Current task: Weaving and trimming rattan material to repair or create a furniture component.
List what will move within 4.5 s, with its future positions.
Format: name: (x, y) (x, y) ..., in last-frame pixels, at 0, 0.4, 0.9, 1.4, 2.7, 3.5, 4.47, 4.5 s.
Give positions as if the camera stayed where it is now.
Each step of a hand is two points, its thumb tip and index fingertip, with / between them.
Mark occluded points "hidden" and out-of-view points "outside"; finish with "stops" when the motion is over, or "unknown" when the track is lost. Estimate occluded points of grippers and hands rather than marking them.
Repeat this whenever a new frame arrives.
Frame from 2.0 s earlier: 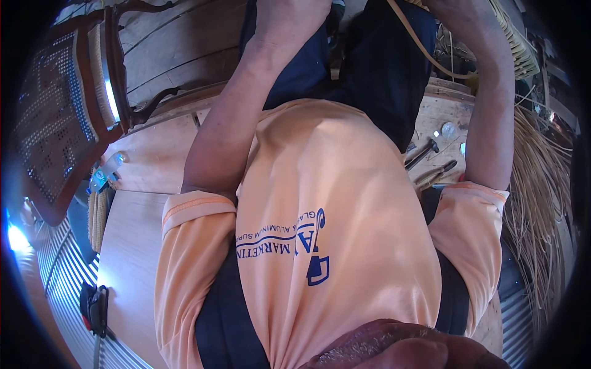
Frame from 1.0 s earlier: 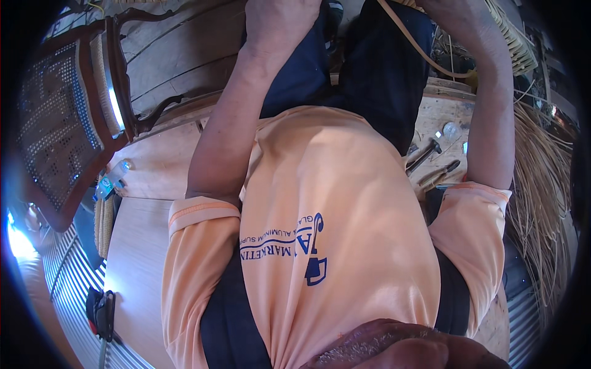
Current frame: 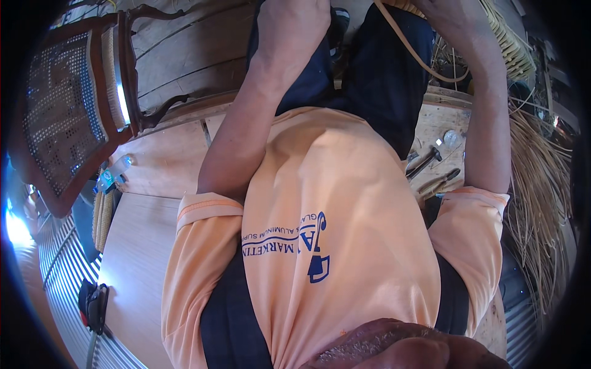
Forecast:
woven rattan seat panel: (508, 39) outside outside outside outside hidden hidden hidden
rattan weaving strip: (427, 69) (433, 76) (430, 74) (438, 72) (435, 70) (454, 86) stops
left hand: outside outside/(316, 0) outside/(321, 1) outside outside (51, 79)/(67, 27) (72, 97)/(74, 52) (72, 97)/(74, 53)
right hand: outside outside outside/(415, 1) outside outside (428, 13)/outside unknown

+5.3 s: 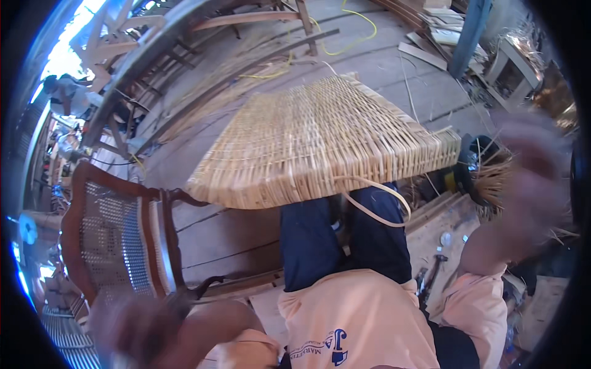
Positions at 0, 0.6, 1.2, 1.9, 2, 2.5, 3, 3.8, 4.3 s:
woven rattan seat panel: (319, 138) (313, 136) (312, 137) (312, 140) (312, 140) (314, 132) (314, 140) (319, 147) (327, 149)
rattan weaving strip: (404, 224) (397, 213) (397, 210) (390, 215) (401, 212) (397, 202) (280, 205) (272, 220) (391, 188)
small knife with dark handle: hidden (304, 193) (302, 193) (306, 202) (295, 203) hidden hidden hidden (248, 246)
left hand: (133, 348)/(123, 333) (303, 195)/(297, 204) (305, 193)/(298, 199) (306, 205)/(297, 204) (297, 209)/(287, 203) (323, 181)/(309, 186) (224, 241)/(215, 241) (195, 281)/(188, 287) (244, 197)/(252, 214)

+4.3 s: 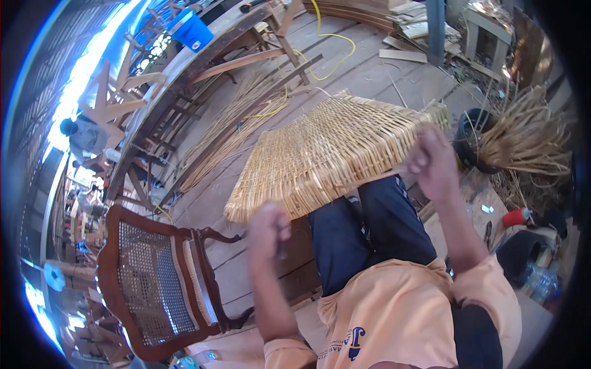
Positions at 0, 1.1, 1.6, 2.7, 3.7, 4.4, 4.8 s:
woven rattan seat panel: (328, 149) (317, 153) (317, 153) (319, 152) (311, 162) (322, 166) (311, 166)
rattan weaving strip: (392, 173) (374, 185) (377, 185) (365, 195) (389, 195) (385, 185) (394, 189)
small knife with dark handle: (281, 247) (345, 230) (336, 224) (331, 214) (334, 217) (359, 214) (370, 204)
left hand: (270, 205)/(280, 218) (343, 220)/(348, 214) (332, 211)/(340, 210) (331, 208)/(338, 212) (337, 214)/(335, 216) (365, 211)/(347, 198) (367, 191)/(364, 186)
right hand: (417, 141)/(408, 143) (345, 144)/(352, 145) (346, 141)/(353, 142) (361, 181)/(364, 181) (357, 166)/(361, 164) (343, 149)/(349, 146) (350, 146)/(356, 143)

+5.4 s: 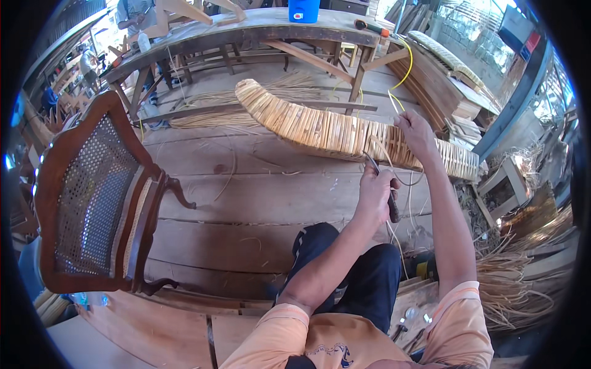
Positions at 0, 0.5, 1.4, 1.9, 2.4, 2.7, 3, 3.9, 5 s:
woven rattan seat panel: (351, 136) (349, 118) (339, 200) (336, 201) (336, 202) (333, 202) stops
rattan weaving strip: (411, 184) (409, 159) (363, 271) (366, 272) (354, 274) stops
small knife with dark handle: (385, 189) (385, 162) (334, 261) (334, 264) (332, 268) (325, 255) (327, 252) (321, 237) (325, 241)
left hand: (391, 170)/(386, 166) (389, 147)/(388, 147) (331, 268)/(325, 246) (330, 267)/(327, 244) (332, 270)/(327, 246) (326, 261)/(321, 260) (330, 252)/(327, 254) (321, 241)/(306, 246) (329, 245)/(326, 248)
right hand: (397, 119)/(400, 121) (393, 97)/(398, 98) (361, 218)/(365, 219) (357, 220)/(362, 221) (340, 233)/(347, 222) (343, 232)/(350, 223) stops

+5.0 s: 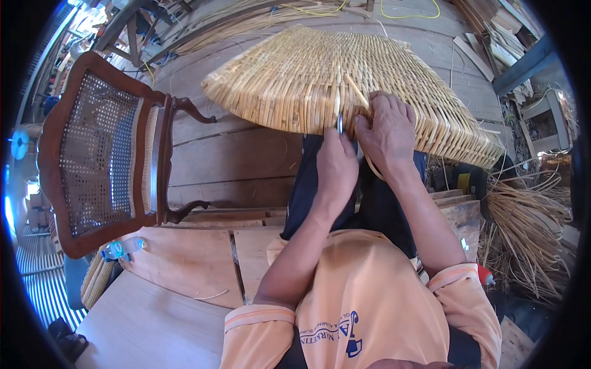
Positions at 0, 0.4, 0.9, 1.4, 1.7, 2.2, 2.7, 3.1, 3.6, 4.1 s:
woven rattan seat panel: (344, 83) (351, 82) (350, 84) (354, 84) (354, 85) (353, 85) (352, 85) (347, 86) (338, 86) (327, 86)
rattan weaving strip: (377, 173) (376, 172) (357, 95) (357, 95) (357, 95) (352, 104) (382, 176) (382, 178) (386, 181) (386, 181)
small knife with dark handle: (340, 129) (339, 134) (350, 141) (343, 158) (347, 157) (352, 147) (337, 124) (338, 130) (342, 133) (346, 135)
left hand: (346, 134)/(343, 139) (337, 145)/(335, 145) (354, 137)/(352, 140) (347, 146)/(351, 153) (349, 142)/(353, 147) (351, 136)/(359, 138) (335, 134)/(323, 138) (339, 134)/(329, 141) (341, 138)/(335, 144) (345, 140)/(337, 146)
right hand: (364, 118)/(374, 104) (362, 118)/(372, 103) (361, 117)/(372, 102) (361, 118)/(372, 106) (361, 117)/(372, 105) (361, 119)/(372, 110) (362, 117)/(373, 107) (366, 117)/(374, 110) (367, 119)/(377, 110) (370, 121)/(382, 113)

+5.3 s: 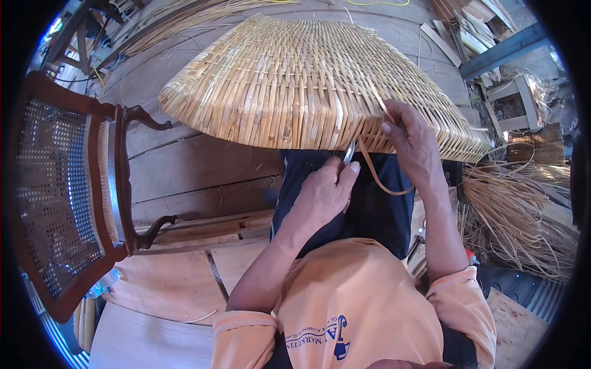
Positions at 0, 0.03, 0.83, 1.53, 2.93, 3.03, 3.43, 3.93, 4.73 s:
woven rattan seat panel: (314, 85) (315, 85) (328, 84) (346, 82) (364, 84) (364, 84) (360, 83) (349, 77) (340, 77)
rattan weaving strip: (395, 193) (395, 193) (410, 186) (381, 164) (378, 167) (378, 167) (393, 173) (393, 164) (354, 138)
small knife with dark handle: (347, 161) (348, 160) (357, 180) (358, 174) (338, 173) (342, 173) (330, 183) (314, 179) (319, 181)
left hand: (352, 161)/(342, 175) (352, 161)/(341, 174) (362, 151)/(364, 168) (343, 146)/(361, 161) (341, 159)/(346, 169) (340, 158)/(347, 168) (332, 153)/(337, 165) (331, 149)/(333, 170) (321, 185)/(321, 191)
right hand: (382, 126)/(389, 113) (384, 125)/(388, 111) (415, 118)/(411, 108) (382, 143)/(390, 147) (364, 139)/(365, 133) (364, 139)/(364, 133) (369, 135)/(366, 126) (388, 133)/(383, 126) (371, 142)/(377, 139)

